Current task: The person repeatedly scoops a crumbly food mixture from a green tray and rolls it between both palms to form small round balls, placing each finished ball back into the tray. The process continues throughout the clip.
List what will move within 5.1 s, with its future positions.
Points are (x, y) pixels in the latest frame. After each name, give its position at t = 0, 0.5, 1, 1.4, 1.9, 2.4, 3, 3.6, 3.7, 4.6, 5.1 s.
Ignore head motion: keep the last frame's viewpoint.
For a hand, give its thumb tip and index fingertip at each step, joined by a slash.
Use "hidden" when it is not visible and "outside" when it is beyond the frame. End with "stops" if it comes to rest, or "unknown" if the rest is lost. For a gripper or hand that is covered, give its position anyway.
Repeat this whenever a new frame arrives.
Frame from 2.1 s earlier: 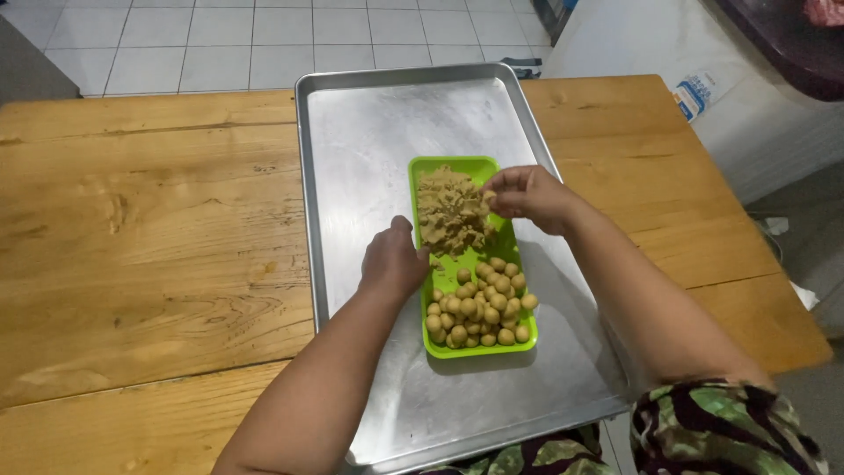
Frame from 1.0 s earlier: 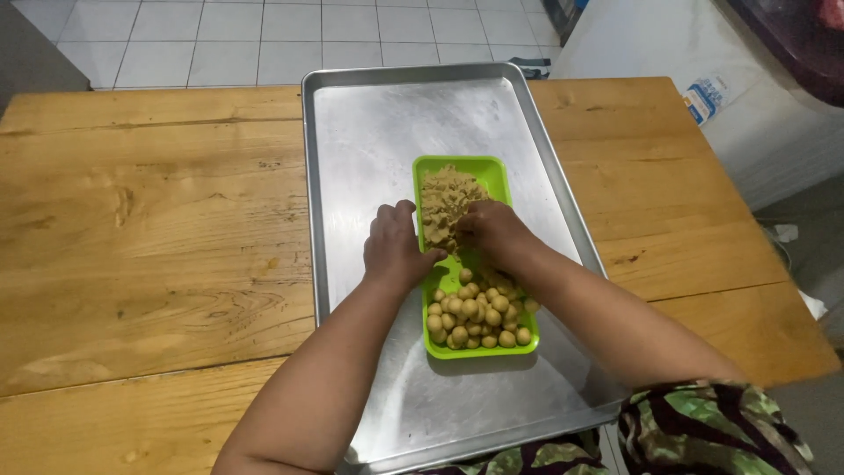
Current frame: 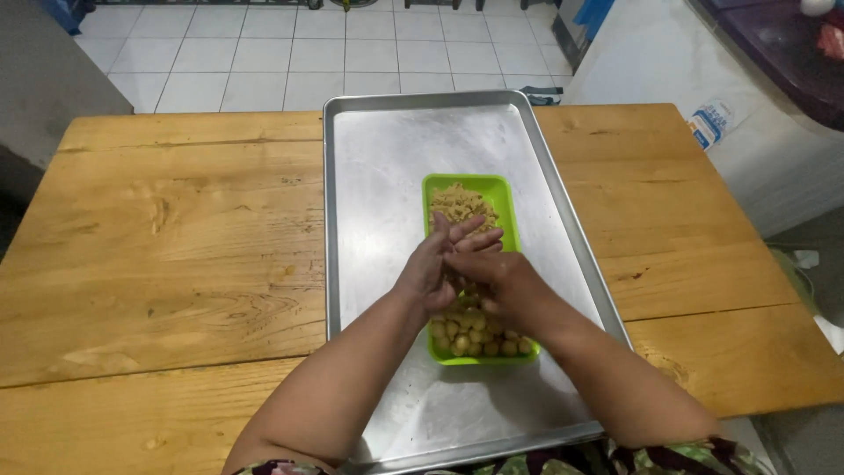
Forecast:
left hand: (433, 211)/(481, 219) (389, 232)/(462, 221) (404, 245)/(484, 185) (406, 232)/(492, 186) (399, 246)/(490, 217) (419, 346)/(444, 228) (450, 227)/(485, 236) (387, 200)/(447, 198) (382, 202)/(450, 195) (422, 347)/(453, 220) (413, 337)/(460, 224)
right hand: (466, 277)/(438, 262) (442, 306)/(443, 224) (431, 325)/(452, 218) (429, 320)/(461, 217) (396, 355)/(440, 232) (465, 289)/(483, 194) (450, 287)/(444, 277) (472, 214)/(471, 208) (465, 220)/(472, 213) (439, 312)/(452, 215) (431, 370)/(419, 270)

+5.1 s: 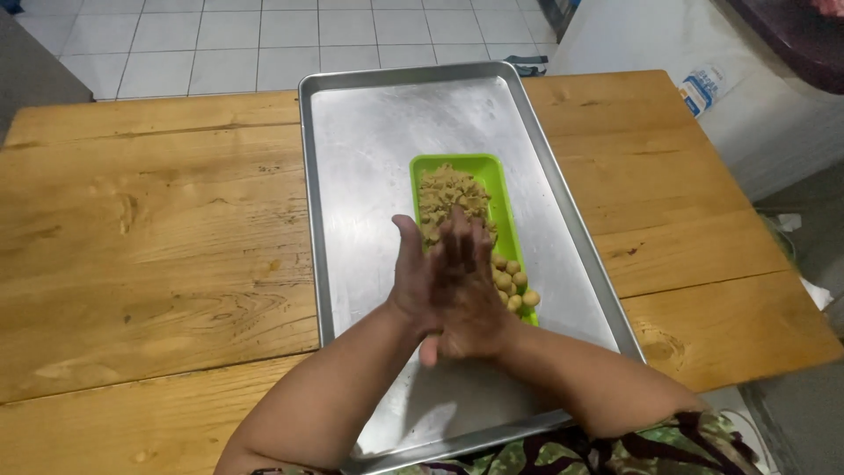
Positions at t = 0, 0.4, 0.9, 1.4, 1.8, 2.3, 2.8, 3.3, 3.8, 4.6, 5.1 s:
left hand: (407, 336)/(449, 212) (387, 311)/(464, 193) (368, 325)/(438, 199) (369, 266)/(465, 193) (389, 297)/(441, 192) (391, 233)/(477, 203) (399, 224)/(491, 215) (391, 221)/(477, 221) (422, 232)/(487, 194) (400, 235)/(491, 194) (395, 227)/(478, 206)
right hand: (427, 366)/(409, 262) (408, 363)/(438, 245) (426, 339)/(456, 223) (445, 309)/(478, 204) (434, 354)/(432, 245) (426, 326)/(437, 231) (432, 309)/(451, 217) (487, 260)/(497, 175) (464, 271)/(495, 181) (437, 331)/(467, 221) (448, 310)/(469, 208)

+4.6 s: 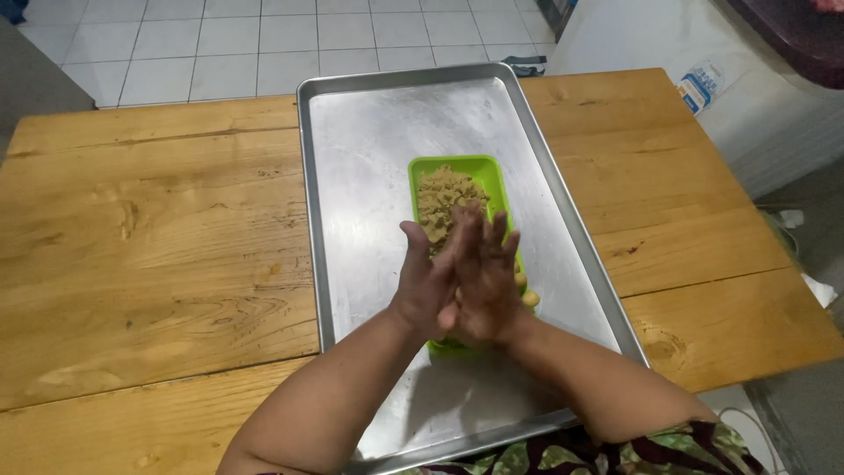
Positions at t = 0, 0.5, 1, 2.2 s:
small tan dough ball: hidden (464, 283) (458, 273) (440, 281)
left hand: (398, 238)/(490, 194) (393, 229)/(477, 206) (425, 206)/(471, 227) (431, 247)/(413, 229)
right hand: (438, 332)/(466, 222) (448, 312)/(468, 208) (464, 283)/(491, 182) (436, 247)/(474, 244)

